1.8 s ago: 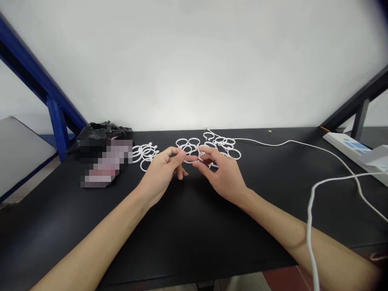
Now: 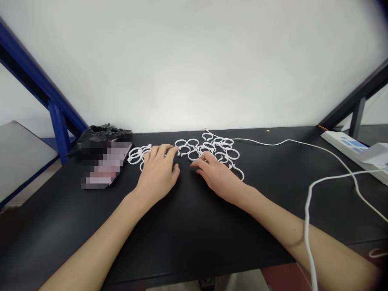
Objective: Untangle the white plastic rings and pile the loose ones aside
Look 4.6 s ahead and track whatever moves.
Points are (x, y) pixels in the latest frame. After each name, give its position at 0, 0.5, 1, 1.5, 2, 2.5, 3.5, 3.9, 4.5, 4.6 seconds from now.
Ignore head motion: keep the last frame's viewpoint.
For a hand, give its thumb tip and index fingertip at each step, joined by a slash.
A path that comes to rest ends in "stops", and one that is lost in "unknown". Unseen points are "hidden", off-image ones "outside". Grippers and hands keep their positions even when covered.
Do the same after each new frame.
white plastic ring: hidden (195, 167) (193, 170) (192, 169) (190, 164) (191, 161) (158, 150) stops
white plastic ring: hidden hidden hidden hidden hidden hidden hidden (196, 151) (195, 166) (195, 165)
left hand: (176, 162)/(180, 149) (189, 176)/(191, 177) (186, 173)/(191, 171) (200, 176)/(200, 166) (198, 173)/(196, 158) (195, 172)/(196, 159) (162, 158)/(167, 150) (195, 169)/(194, 149) (197, 170)/(199, 160) (197, 170)/(199, 164)
right hand: (199, 170)/(191, 167) (196, 175)/(193, 177) (196, 174)/(194, 173) (200, 163)/(193, 161) (198, 161)/(194, 158) (197, 162)/(193, 159) (206, 153)/(205, 154) (202, 155)/(204, 160) (199, 157)/(196, 157) (201, 156)/(197, 157)

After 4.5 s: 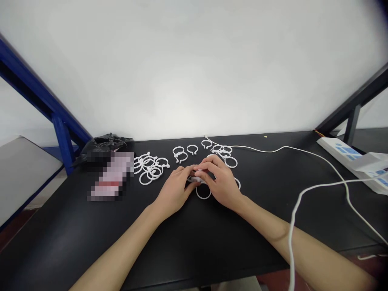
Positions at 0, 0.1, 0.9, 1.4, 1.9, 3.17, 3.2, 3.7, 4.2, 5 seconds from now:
white plastic ring: (195, 177) (195, 176) (187, 170) (182, 167) (181, 175) (194, 180) (194, 180) (201, 190) (203, 197) (194, 178)
white plastic ring: (198, 178) (198, 177) (191, 174) (189, 179) (198, 165) (200, 160) (200, 159) (196, 163) (185, 167) hidden
left hand: (197, 180)/(199, 170) (196, 180)/(199, 174) (184, 164)/(185, 170) (184, 164)/(185, 167) (186, 165)/(190, 168) (195, 176)/(200, 178) (195, 175)/(200, 178) (204, 185)/(205, 189) (202, 190)/(207, 191) (193, 172)/(198, 181)
right hand: (198, 170)/(195, 169) (200, 169)/(197, 169) (199, 171)/(196, 169) (195, 178)/(190, 176) (205, 164)/(202, 163) (209, 164)/(203, 158) (209, 164)/(202, 158) (203, 164)/(203, 163) (185, 164)/(185, 165) (191, 189)/(193, 173)

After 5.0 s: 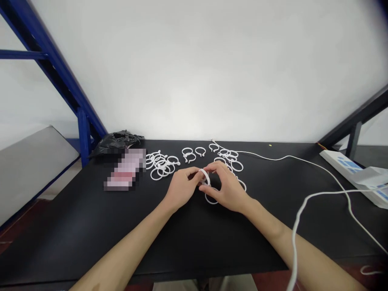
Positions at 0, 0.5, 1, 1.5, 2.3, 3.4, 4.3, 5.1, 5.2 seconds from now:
white plastic ring: (204, 177) (202, 168) (205, 167) (207, 169) (208, 176) (199, 173) hidden hidden hidden
white plastic ring: (187, 152) (187, 152) (187, 152) (187, 152) (187, 152) (187, 152) (191, 157) (196, 166) (198, 167)
white plastic ring: (190, 158) (190, 158) (190, 158) (190, 158) (190, 158) (190, 158) (198, 159) (206, 169) (207, 169)
left hand: (204, 171)/(207, 180) (206, 167)/(209, 178) (206, 166)/(208, 178) (207, 167)/(211, 184) (215, 181)/(211, 169) (205, 176)/(200, 164) (195, 166)/(199, 163) (196, 171)/(198, 174) (198, 172)/(197, 175)
right hand: (201, 187)/(203, 172) (209, 176)/(209, 173) (212, 172)/(211, 165) (215, 168)/(214, 169) (217, 171)/(216, 174) (210, 173)/(209, 166) (207, 176)/(204, 176) (208, 175)/(207, 173) (208, 175)/(207, 173)

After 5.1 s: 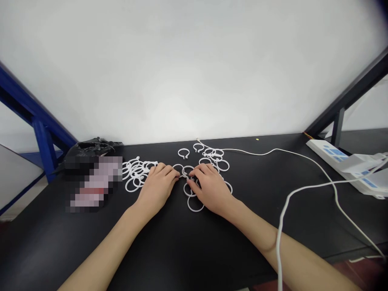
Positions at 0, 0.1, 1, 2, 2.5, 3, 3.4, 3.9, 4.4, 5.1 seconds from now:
white plastic ring: (178, 171) (179, 171) (189, 174) (146, 165) hidden hidden hidden hidden hidden hidden
white plastic ring: (188, 172) (189, 173) hidden (193, 172) (183, 172) (182, 178) (182, 177) (181, 178) (182, 178) (161, 161)
left hand: (177, 176)/(180, 178) (178, 177)/(179, 180) (193, 186)/(193, 186) (152, 170)/(151, 171) (185, 182)/(187, 180) (189, 186)/(189, 189) (188, 185)/(189, 191) (187, 186)/(189, 194) (187, 187)/(190, 194) (168, 168)/(167, 173)
right hand: (190, 179)/(189, 176) (190, 179)/(190, 176) (196, 171)/(193, 174) (195, 175)/(196, 178) (193, 176)/(189, 177) (190, 177)/(188, 177) (192, 177)/(188, 181) (192, 177)/(187, 181) (193, 176)/(187, 181) (187, 182)/(186, 170)

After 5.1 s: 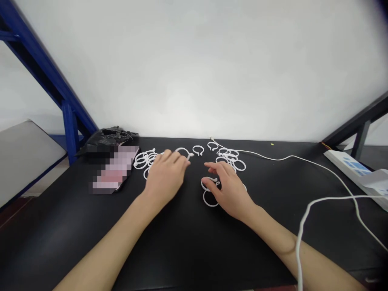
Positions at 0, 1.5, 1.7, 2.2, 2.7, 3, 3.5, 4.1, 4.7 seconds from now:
white plastic ring: (211, 197) (211, 197) (211, 197) (211, 197) (211, 197) (211, 197) (211, 197) (213, 192) (213, 186)
white plastic ring: (209, 184) (204, 185) (193, 179) (201, 183) (206, 180) (207, 183) (208, 184) (173, 161) (173, 161)
left hand: (188, 162)/(184, 168) (200, 181)/(205, 186) (198, 173)/(203, 175) (203, 168)/(208, 180) (209, 175)/(208, 186) (210, 174)/(215, 182) (216, 188)/(217, 176) (178, 164)/(178, 152) (191, 172)/(192, 161)
right hand: (204, 178)/(204, 166) (203, 180)/(202, 178) (205, 177)/(203, 179) (201, 189)/(201, 182) (208, 181)/(211, 178) (208, 180)/(215, 182) (212, 173)/(218, 182) (199, 195)/(201, 184) (204, 185)/(203, 186)

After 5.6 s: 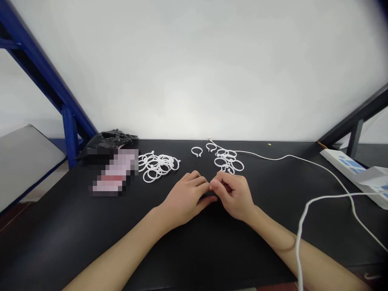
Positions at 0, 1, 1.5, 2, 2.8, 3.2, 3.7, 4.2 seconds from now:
white plastic ring: hidden (209, 177) (207, 176) (204, 176) (161, 147) stops
white plastic ring: (220, 162) (220, 162) (220, 162) (220, 162) (220, 162) (212, 166) (202, 170) (207, 170)
left hand: (215, 197)/(212, 193) (208, 178)/(210, 185) (209, 182)/(210, 187) (206, 181)/(206, 184) (171, 165)/(169, 164) (180, 162)/(175, 161) (200, 174)/(199, 163) (201, 171)/(201, 172)
right hand: (211, 180)/(215, 192) (214, 169)/(208, 177) (213, 169)/(208, 174) (209, 172)/(206, 171) (213, 173)/(209, 171) (212, 170)/(212, 168) (210, 166)/(204, 161) (208, 168)/(205, 162)

